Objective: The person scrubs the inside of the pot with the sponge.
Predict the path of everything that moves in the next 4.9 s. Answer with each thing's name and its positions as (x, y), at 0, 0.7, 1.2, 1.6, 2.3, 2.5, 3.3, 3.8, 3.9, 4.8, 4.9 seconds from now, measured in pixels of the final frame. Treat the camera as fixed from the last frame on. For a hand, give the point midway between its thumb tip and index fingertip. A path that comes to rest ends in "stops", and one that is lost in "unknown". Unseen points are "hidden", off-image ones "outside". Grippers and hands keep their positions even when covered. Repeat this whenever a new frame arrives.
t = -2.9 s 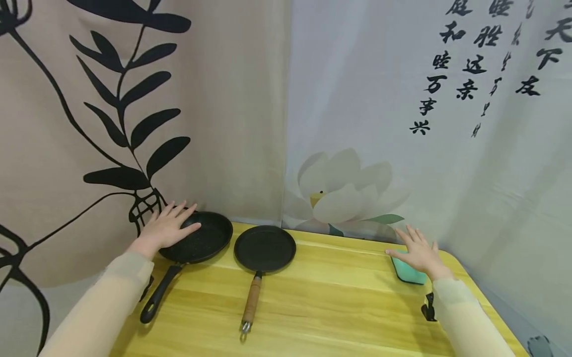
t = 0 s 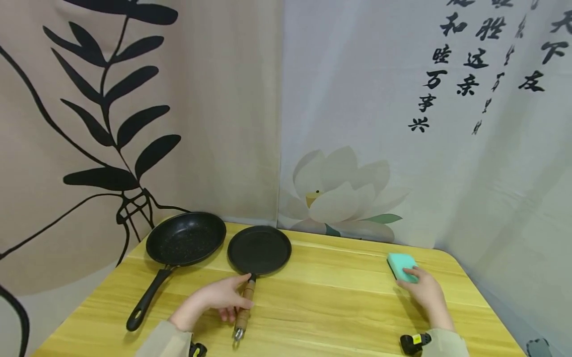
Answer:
small black pan with wooden handle: (258, 253) (268, 254) (284, 256) (292, 257) stops
turquoise sponge: (403, 267) (404, 268) (405, 270) (403, 270) (395, 264) (392, 260) (355, 251) (338, 253) (335, 252) (315, 259) (313, 259)
left hand: (247, 288) (260, 290) (277, 293) (284, 293) stops
right hand: (395, 274) (396, 275) (399, 276) (398, 275) (390, 270) (387, 266) (351, 258) (335, 260) (332, 260) (315, 264) (313, 265)

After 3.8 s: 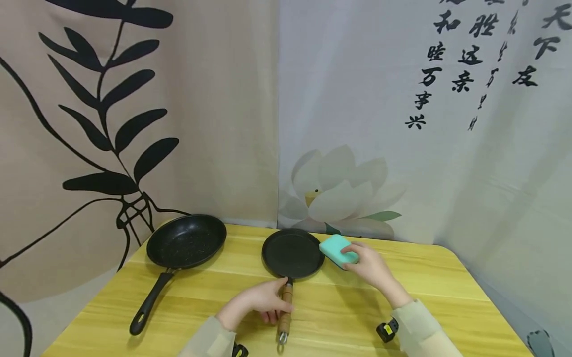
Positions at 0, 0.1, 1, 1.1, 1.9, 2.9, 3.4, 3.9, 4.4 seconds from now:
turquoise sponge: (339, 251) (335, 250) (316, 258) (314, 258) (306, 262) (292, 262) (289, 261) (285, 258) (283, 256)
right hand: (335, 258) (333, 258) (316, 263) (314, 263) (306, 267) (291, 268) (286, 267) (282, 265) (279, 262)

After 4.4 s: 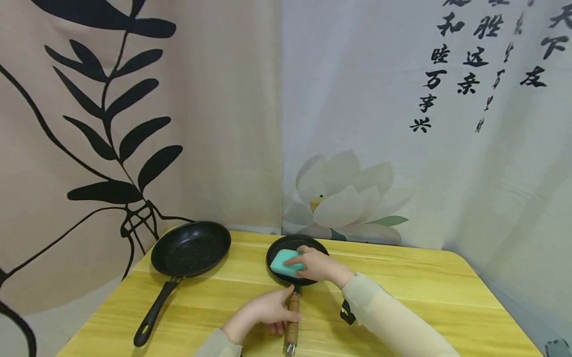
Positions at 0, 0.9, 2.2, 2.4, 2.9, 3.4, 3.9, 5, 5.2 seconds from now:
turquoise sponge: (288, 263) (284, 256) (287, 249) (289, 247) (298, 246) (304, 247) (305, 250) (307, 257) (306, 258)
right hand: (284, 269) (279, 262) (281, 253) (283, 252) (293, 250) (298, 252) (300, 255) (301, 263) (301, 265)

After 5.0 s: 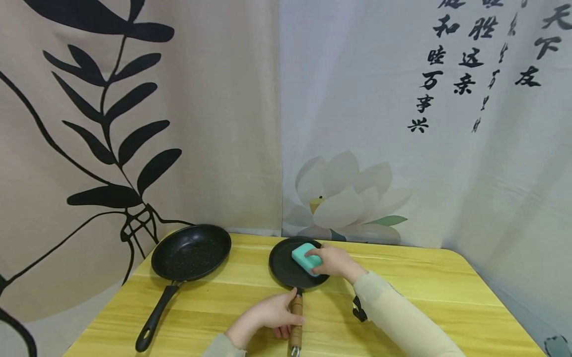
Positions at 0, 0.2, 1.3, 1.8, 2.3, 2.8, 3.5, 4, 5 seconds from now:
turquoise sponge: (307, 258) (307, 259) (304, 265) (299, 267) (294, 266) (289, 266) (287, 264) (286, 262) (287, 255)
right hand: (302, 264) (302, 266) (300, 273) (293, 274) (289, 275) (284, 275) (281, 272) (281, 269) (282, 262)

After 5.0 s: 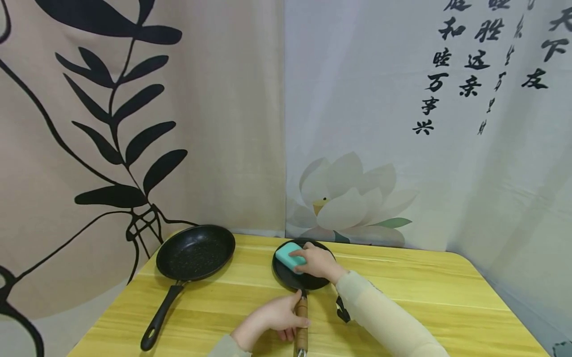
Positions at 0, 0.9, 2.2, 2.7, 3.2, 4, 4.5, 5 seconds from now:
turquoise sponge: (290, 256) (295, 252) (306, 251) (310, 254) (311, 259) (310, 266) (306, 269) (299, 269)
right hand: (286, 263) (289, 258) (301, 257) (306, 260) (306, 265) (306, 273) (303, 276) (295, 277)

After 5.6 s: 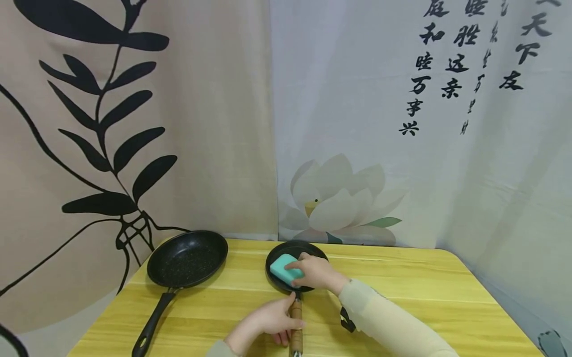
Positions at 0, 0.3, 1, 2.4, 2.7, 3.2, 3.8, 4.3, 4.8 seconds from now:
small black pan with wooden handle: (297, 270) (298, 269) (297, 270) (298, 271) (297, 270) (298, 270) (298, 270) (308, 270) (331, 272)
turquoise sponge: (287, 269) (284, 266) (285, 258) (301, 263) (307, 254) (313, 249) (315, 250) (324, 252) (346, 253)
left hand: (295, 308) (295, 308) (296, 307) (295, 308) (295, 308) (296, 308) (296, 308) (307, 309) (332, 310)
right hand: (282, 277) (280, 273) (280, 265) (296, 269) (301, 256) (311, 249) (313, 249) (321, 250) (343, 252)

